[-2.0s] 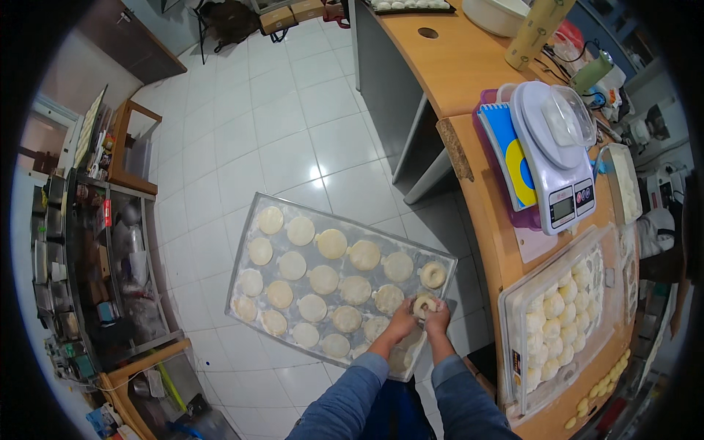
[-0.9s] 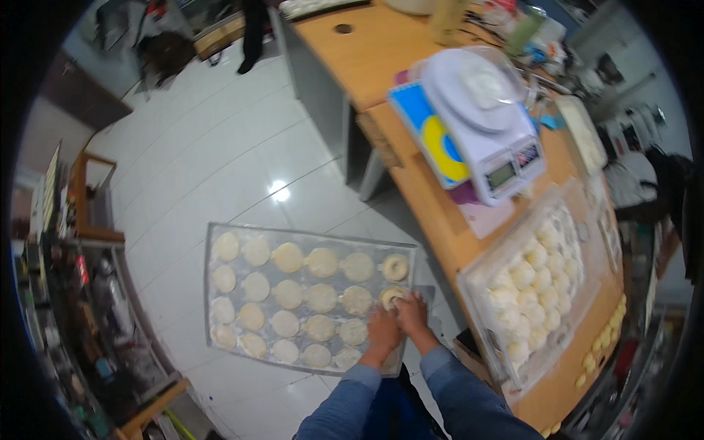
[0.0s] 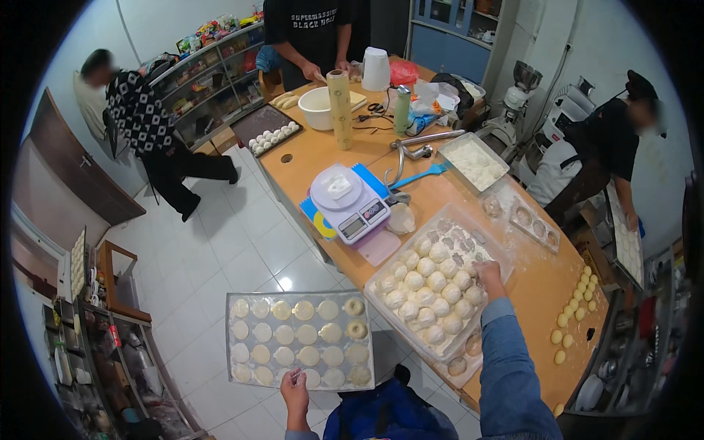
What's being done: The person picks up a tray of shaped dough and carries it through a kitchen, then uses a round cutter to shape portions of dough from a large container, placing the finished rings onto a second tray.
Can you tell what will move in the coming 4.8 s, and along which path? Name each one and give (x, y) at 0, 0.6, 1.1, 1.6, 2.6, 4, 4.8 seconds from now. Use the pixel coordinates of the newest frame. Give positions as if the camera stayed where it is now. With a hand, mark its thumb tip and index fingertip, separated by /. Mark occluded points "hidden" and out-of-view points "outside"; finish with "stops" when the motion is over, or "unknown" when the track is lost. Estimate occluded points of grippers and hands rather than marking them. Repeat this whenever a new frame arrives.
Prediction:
floured dough piece: (472, 277) (472, 277) (484, 265) (490, 260) (476, 345) stops
small round dough cutter press: hidden hidden hidden hidden (491, 324) (480, 345) (482, 344)
left hand: (309, 372)/(304, 366) (348, 365)/(343, 358) (350, 373)/(343, 366) (360, 379)/(353, 372) (440, 384)/(439, 368) stops
right hand: (478, 271)/(481, 269) (474, 267)/(481, 257) (477, 269)/(480, 258) (485, 262)/(492, 252) (487, 333)/(494, 319) (481, 347)/(482, 340) (481, 348)/(483, 337)

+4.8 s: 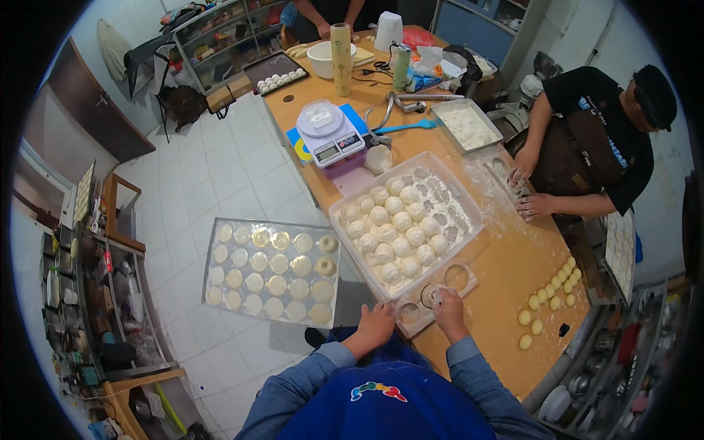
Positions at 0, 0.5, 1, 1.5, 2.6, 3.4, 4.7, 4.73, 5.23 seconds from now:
floured dough piece: (428, 297) (428, 297) (428, 297) (428, 297) (428, 297) (432, 296) (428, 297) (429, 297) (410, 277)
small round dough cutter press: (436, 296) (434, 298) (442, 292) (433, 296) (455, 275) stops
left hand: (388, 324)/(389, 315) (390, 326)/(390, 317) (390, 324)/(390, 316) (389, 324)/(389, 315) (389, 328)/(387, 317) (386, 325)/(387, 317) (399, 321)/(396, 310) (400, 317)/(398, 306) (410, 283)/(404, 264)
right hand: (435, 301)/(438, 290) (436, 304)/(436, 296) (445, 296)/(446, 289) (437, 303)/(435, 295) (444, 308)/(445, 296) (434, 311)/(433, 297) (429, 297)/(434, 292) (429, 297)/(434, 292) (412, 284)/(419, 273)

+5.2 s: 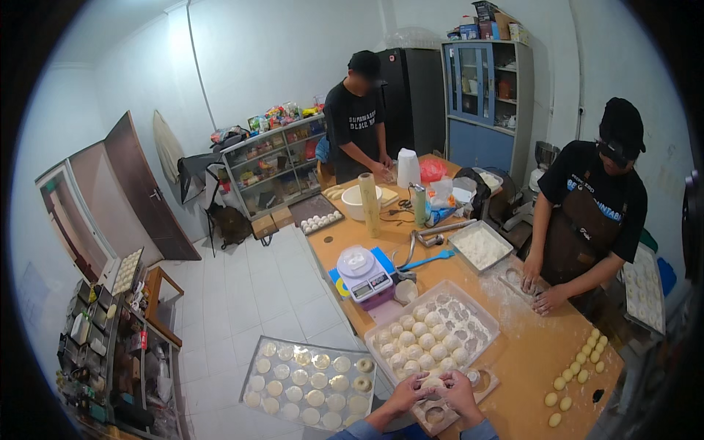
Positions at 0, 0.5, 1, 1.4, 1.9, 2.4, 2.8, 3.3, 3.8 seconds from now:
floured dough piece: (432, 384) (430, 374) (427, 375) (426, 374) (426, 373) (418, 372) (421, 366) (413, 365) (406, 363)
left hand: (432, 388)/(428, 374) (425, 383)/(422, 366) (428, 376)/(426, 362) (426, 375)/(426, 360) (422, 377)/(422, 362) (419, 375)/(419, 361) (414, 373)/(414, 363) (410, 369)/(407, 363) (404, 366)/(406, 361)
right hand: (434, 389)/(441, 380) (432, 378)/(436, 364) (435, 373)/(436, 359) (431, 374)/(433, 358) (427, 372)/(430, 354) (420, 371)/(421, 354) (421, 369)/(422, 354) (418, 367)/(422, 353) (407, 373)/(411, 353)

